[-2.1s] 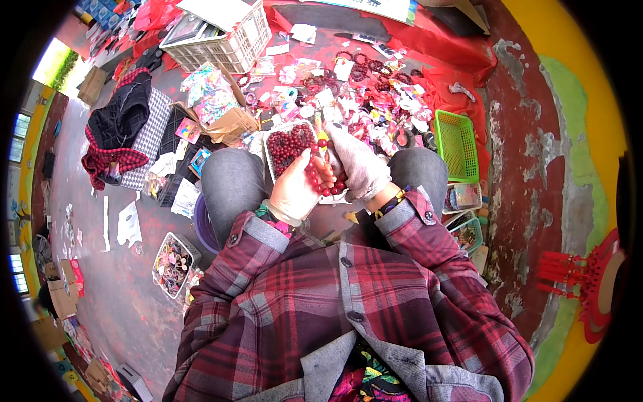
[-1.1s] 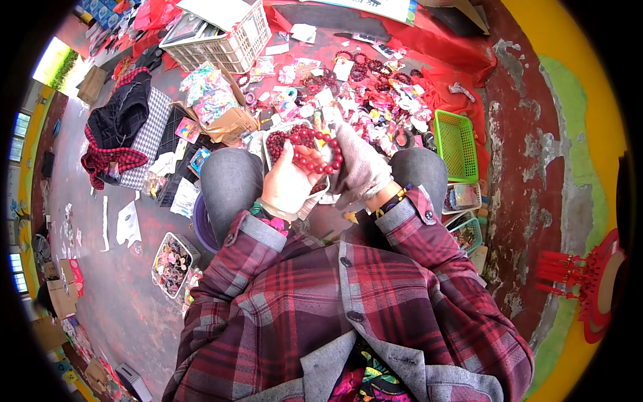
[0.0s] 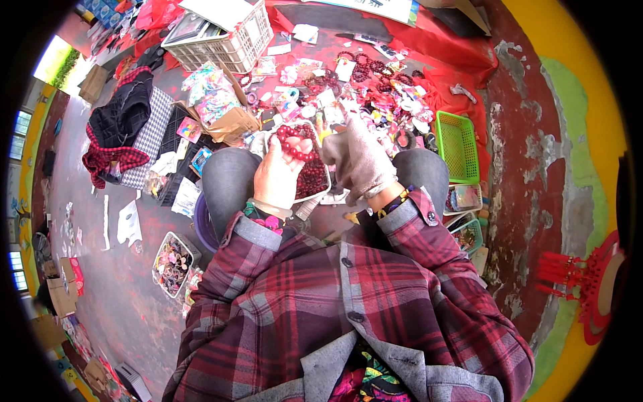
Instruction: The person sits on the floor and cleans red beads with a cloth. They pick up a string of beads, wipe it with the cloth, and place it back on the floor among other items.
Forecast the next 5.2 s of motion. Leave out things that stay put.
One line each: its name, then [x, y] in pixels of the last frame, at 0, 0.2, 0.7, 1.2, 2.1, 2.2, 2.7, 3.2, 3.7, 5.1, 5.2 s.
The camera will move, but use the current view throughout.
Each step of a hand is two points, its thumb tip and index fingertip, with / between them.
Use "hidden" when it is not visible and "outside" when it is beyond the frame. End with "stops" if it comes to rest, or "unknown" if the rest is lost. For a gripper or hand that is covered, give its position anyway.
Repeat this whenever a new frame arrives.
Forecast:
red bead bracelet: [296, 142] [309, 154] [320, 159] [330, 165] [306, 156] [295, 153] [321, 158] [289, 133] hidden hidden hidden
pale grey-pink cloth: [358, 158] [351, 161] [355, 165] [361, 162] [356, 154] [358, 150] [357, 162] [380, 153] [372, 159] [365, 153] [367, 155]
left hand: [272, 141]/[295, 140] [281, 141]/[312, 138] [306, 148]/[336, 142] [308, 151]/[316, 144] [292, 142]/[300, 138] [282, 139]/[292, 135] [303, 142]/[315, 139] [289, 129]/[292, 126] [289, 160]/[287, 157] [279, 173]/[275, 175] [274, 170]/[272, 172]
right hand: [350, 113]/[342, 139] [328, 138]/[322, 136] [332, 142]/[326, 129] [333, 145]/[326, 134] [328, 153]/[334, 152] [329, 142]/[328, 145] [329, 143]/[325, 131] [365, 124]/[361, 130] [347, 171]/[346, 127] [341, 169]/[339, 134] [342, 166]/[338, 140]

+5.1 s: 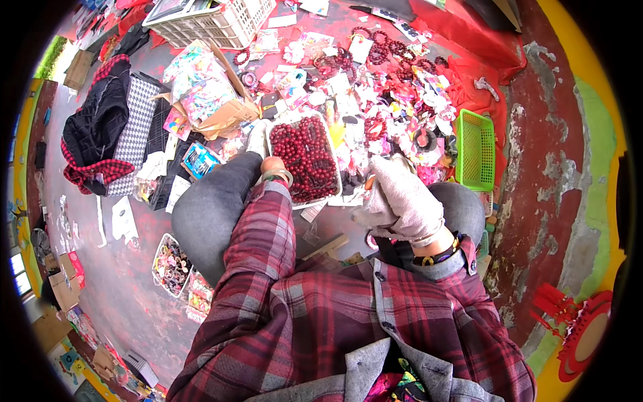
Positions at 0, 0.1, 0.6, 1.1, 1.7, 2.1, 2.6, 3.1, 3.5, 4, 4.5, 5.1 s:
pale grey-pink cloth: [400, 202] [402, 204] [382, 227] hidden hidden hidden [406, 133] [386, 167] [380, 118] [372, 99] [374, 98] [406, 81]
red bead bracelet: [375, 128] [375, 128] [375, 128] [375, 128] [375, 128] [370, 127] [361, 127] [347, 126] [320, 110] [295, 95] [293, 99] [320, 113]
left hand: [280, 165]/[276, 166] [276, 163]/[273, 164] [319, 113]/[325, 111] [278, 102]/[287, 101] [298, 105]/[307, 108] [305, 107]/[314, 109] [310, 102]/[318, 104] [312, 85]/[357, 95] [286, 74]/[342, 69] [262, 77]/[298, 57] [270, 76]/[303, 62] [327, 94]/[352, 86]
right hand: [367, 217]/[369, 174] [370, 213]/[368, 181] [383, 234]/[377, 230] [417, 113]/[417, 111] [374, 134]/[384, 135] [350, 148]/[355, 147] [393, 128]/[389, 118] [378, 118]/[365, 113] [396, 61]/[384, 63] [417, 62]/[398, 58] [416, 49]/[387, 43] [391, 55]/[397, 48]

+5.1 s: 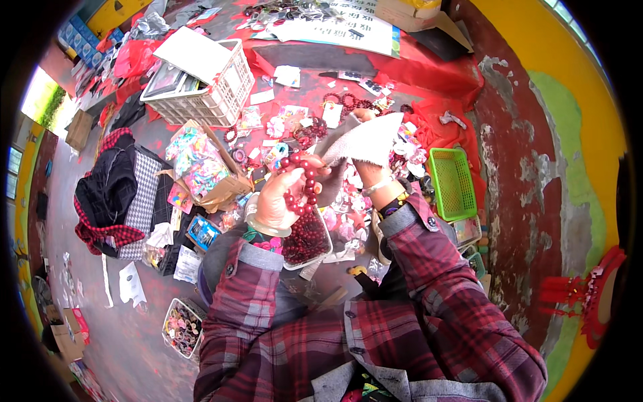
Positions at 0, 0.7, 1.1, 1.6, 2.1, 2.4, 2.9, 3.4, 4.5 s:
pale grey-pink cloth: [362, 144] [338, 152] [338, 173] [350, 163] [342, 167] [344, 168] [343, 168] [342, 169] [349, 168]
red bead bracelet: [298, 183] [304, 181] [309, 192] [317, 179] [316, 185] [318, 178] [313, 178] [311, 179] [319, 172]
left hand: [298, 170]/[316, 159] [303, 167]/[309, 166] [310, 178]/[317, 170] [312, 172]/[316, 169] [314, 175]/[317, 171] [311, 167]/[314, 161] [313, 172]/[311, 163] [305, 164]/[309, 161] [305, 165]/[308, 159]
right hand: [347, 125]/[351, 118] [321, 126]/[310, 136] [307, 176]/[303, 175] [317, 146]/[318, 150] [309, 164]/[308, 171] [315, 149]/[317, 166] [314, 164]/[313, 167] [314, 186]/[310, 167] [319, 148]/[321, 155]

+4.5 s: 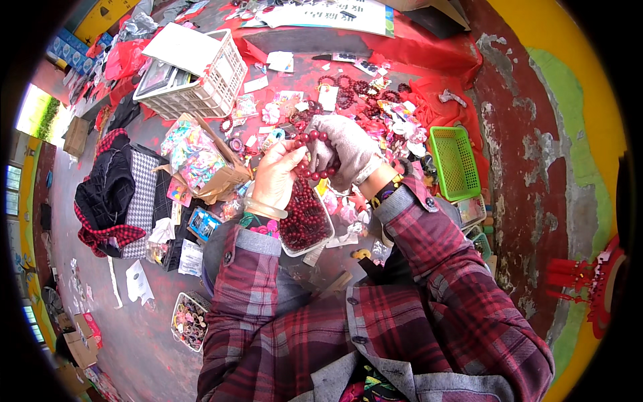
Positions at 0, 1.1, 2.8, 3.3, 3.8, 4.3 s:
red bead bracelet: [315, 155] [309, 171] [308, 171] [312, 156] [314, 180] [311, 159]
left hand: [299, 149]/[301, 143] [300, 155]/[301, 150] [292, 148]/[302, 148] [304, 150]/[309, 145] [305, 150]/[310, 159] [299, 148]/[303, 145]
right hand: [312, 131]/[314, 137] [301, 157]/[304, 160] [304, 145]/[306, 147] [320, 141]/[315, 135] [313, 156]/[309, 149] [319, 126]/[317, 144]

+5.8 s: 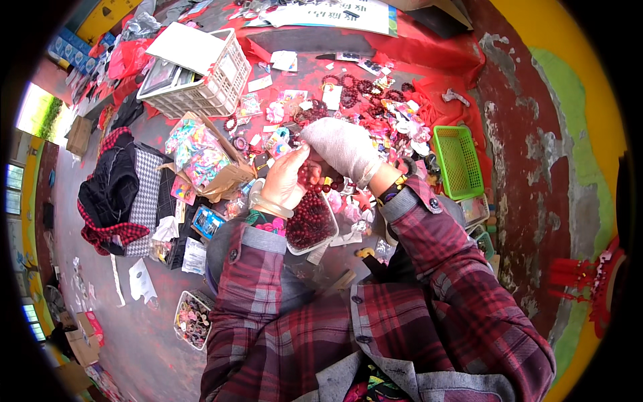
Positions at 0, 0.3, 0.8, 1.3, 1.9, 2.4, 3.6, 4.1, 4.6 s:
pale grey-pink cloth: [342, 148] [350, 145] [346, 147] [343, 149] [347, 146] [352, 147] [342, 149] [355, 139] [338, 162]
red bead bracelet: [320, 177] [322, 164] [320, 169] [318, 170] [307, 164] [318, 160] [312, 168] [310, 157] [316, 178]
left hand: [304, 148]/[314, 151] [302, 146]/[310, 143] [307, 151]/[314, 147] [301, 149]/[308, 150] [296, 145]/[304, 146] [299, 147]/[309, 145] [290, 140]/[309, 143] [293, 146]/[307, 146] [295, 148]/[310, 154]
right hand: [312, 142]/[315, 145] [322, 130]/[321, 143] [316, 131]/[319, 139] [321, 163]/[317, 159] [317, 152]/[310, 146] [318, 131]/[318, 139] [316, 148]/[318, 146] [322, 117]/[320, 124] [307, 164]/[307, 160]

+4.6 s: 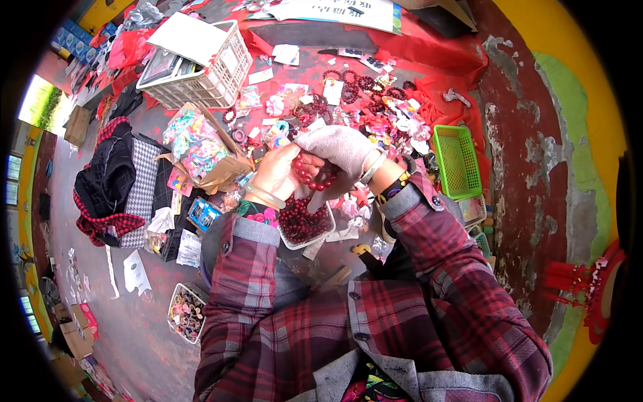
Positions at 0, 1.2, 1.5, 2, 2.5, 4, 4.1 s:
pale grey-pink cloth: [338, 156] [341, 144] [348, 135] [342, 141] [348, 136] [339, 140] [344, 138]
red bead bracelet: [314, 172] [313, 167] [321, 157] [311, 160] [314, 153] [312, 165] [316, 157]
right hand: [306, 157]/[306, 153] [313, 140]/[306, 136] [325, 120]/[321, 119] [314, 144]/[307, 137] [311, 125]/[314, 132] [311, 140]/[307, 140] [312, 134]/[314, 140]

